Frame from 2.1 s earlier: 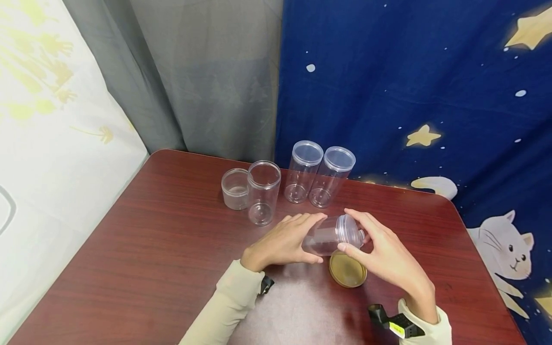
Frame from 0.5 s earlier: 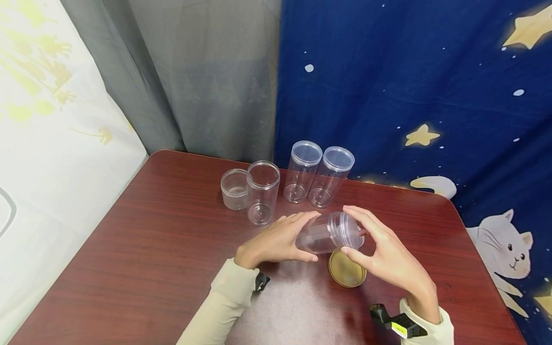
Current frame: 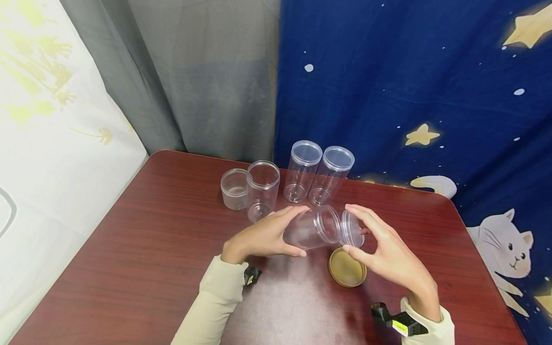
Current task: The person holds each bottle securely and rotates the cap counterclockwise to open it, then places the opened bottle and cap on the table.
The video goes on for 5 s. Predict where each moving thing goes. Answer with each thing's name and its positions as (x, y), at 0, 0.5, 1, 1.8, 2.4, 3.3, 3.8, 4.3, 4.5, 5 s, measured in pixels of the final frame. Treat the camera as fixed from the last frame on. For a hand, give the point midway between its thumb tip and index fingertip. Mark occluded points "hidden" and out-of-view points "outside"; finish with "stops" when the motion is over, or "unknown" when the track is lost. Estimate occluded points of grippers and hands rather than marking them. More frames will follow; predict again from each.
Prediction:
clear plastic jar: (308, 229) (299, 231) (285, 233) (259, 224) (245, 217) (243, 216) (240, 215) stops
clear plastic lid: (353, 229) (354, 228) (355, 226) (359, 225) (361, 224) (362, 225) (363, 227) (363, 226) (364, 225) (368, 223)
left hand: (302, 231) (290, 235) (276, 235) (252, 226) (242, 218) (239, 216) (235, 212) (230, 205) stops
right hand: (340, 229) (343, 227) (345, 225) (350, 223) (352, 223) (353, 224) (353, 225) (355, 225) (356, 225) (360, 224)

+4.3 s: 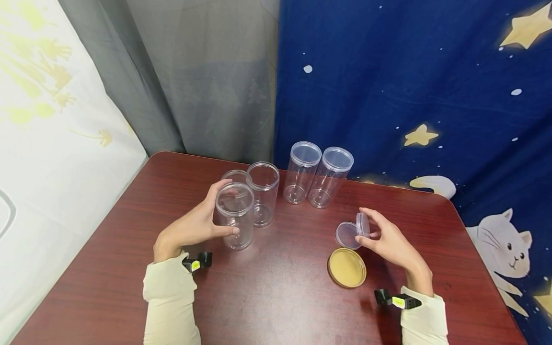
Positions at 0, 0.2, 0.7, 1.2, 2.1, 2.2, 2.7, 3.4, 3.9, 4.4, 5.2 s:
clear plastic lid: (363, 226) (364, 225) (367, 224) (373, 224) (374, 228) (373, 228) (377, 231) (381, 235) stops
left hand: (229, 206) (228, 206) (227, 203) (231, 189) (285, 189) (289, 191) (298, 190) (298, 187) (291, 176) stops
right hand: (354, 226) (355, 225) (359, 224) (364, 225) (368, 228) (367, 229) (370, 229) (374, 232) (376, 233) (377, 236) (374, 241)

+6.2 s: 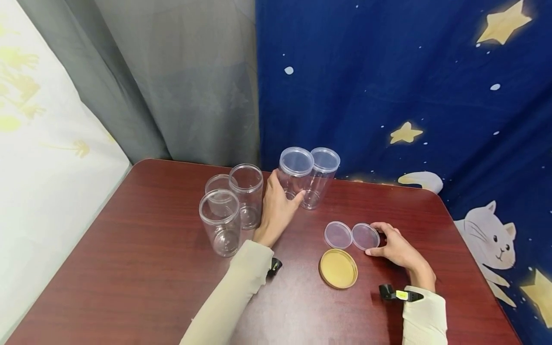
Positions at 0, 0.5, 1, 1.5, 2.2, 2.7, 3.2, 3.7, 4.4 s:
clear plastic jar: (293, 179) (304, 195) (316, 207) (330, 218) (329, 223) stops
clear plastic lid: (297, 161) (310, 178) (327, 191) (350, 207) (352, 214) (354, 218) stops
left hand: (285, 181) (293, 199) (305, 212) (319, 224) (322, 228) stops
right hand: (363, 240) (363, 239) (370, 222) (362, 206) (348, 210) (346, 213) (343, 215) stops

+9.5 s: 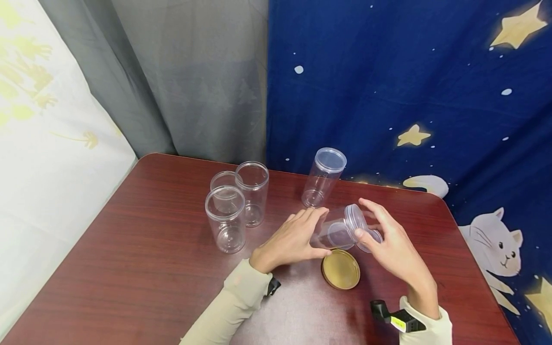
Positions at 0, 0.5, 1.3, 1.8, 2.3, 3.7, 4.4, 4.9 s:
clear plastic jar: (332, 229) (332, 229) (331, 227) (328, 228) (324, 227) (324, 227) (321, 226) (320, 220)
left hand: (324, 232) (325, 232) (323, 230) (322, 230) (318, 230) (317, 229) (316, 227) (313, 224)
right hand: (353, 216) (349, 217) (346, 219) (344, 220) stops

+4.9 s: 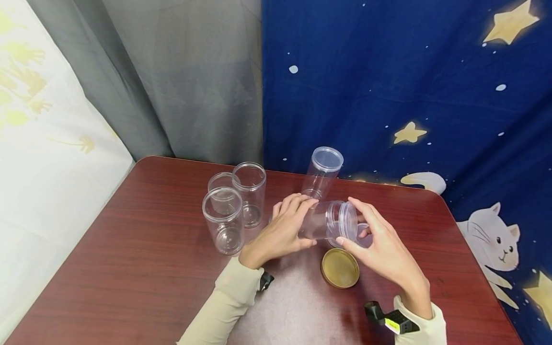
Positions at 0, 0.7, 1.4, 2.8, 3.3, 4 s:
clear plastic jar: (317, 219) (314, 208) (305, 200) (293, 194) stops
clear plastic lid: (348, 222) (354, 218) (361, 215) (372, 212) (379, 210) (385, 215)
left hand: (311, 224) (307, 211) (297, 203) (284, 196) stops
right hand: (339, 220) (344, 217) (352, 215) (367, 213) (373, 208) (382, 212)

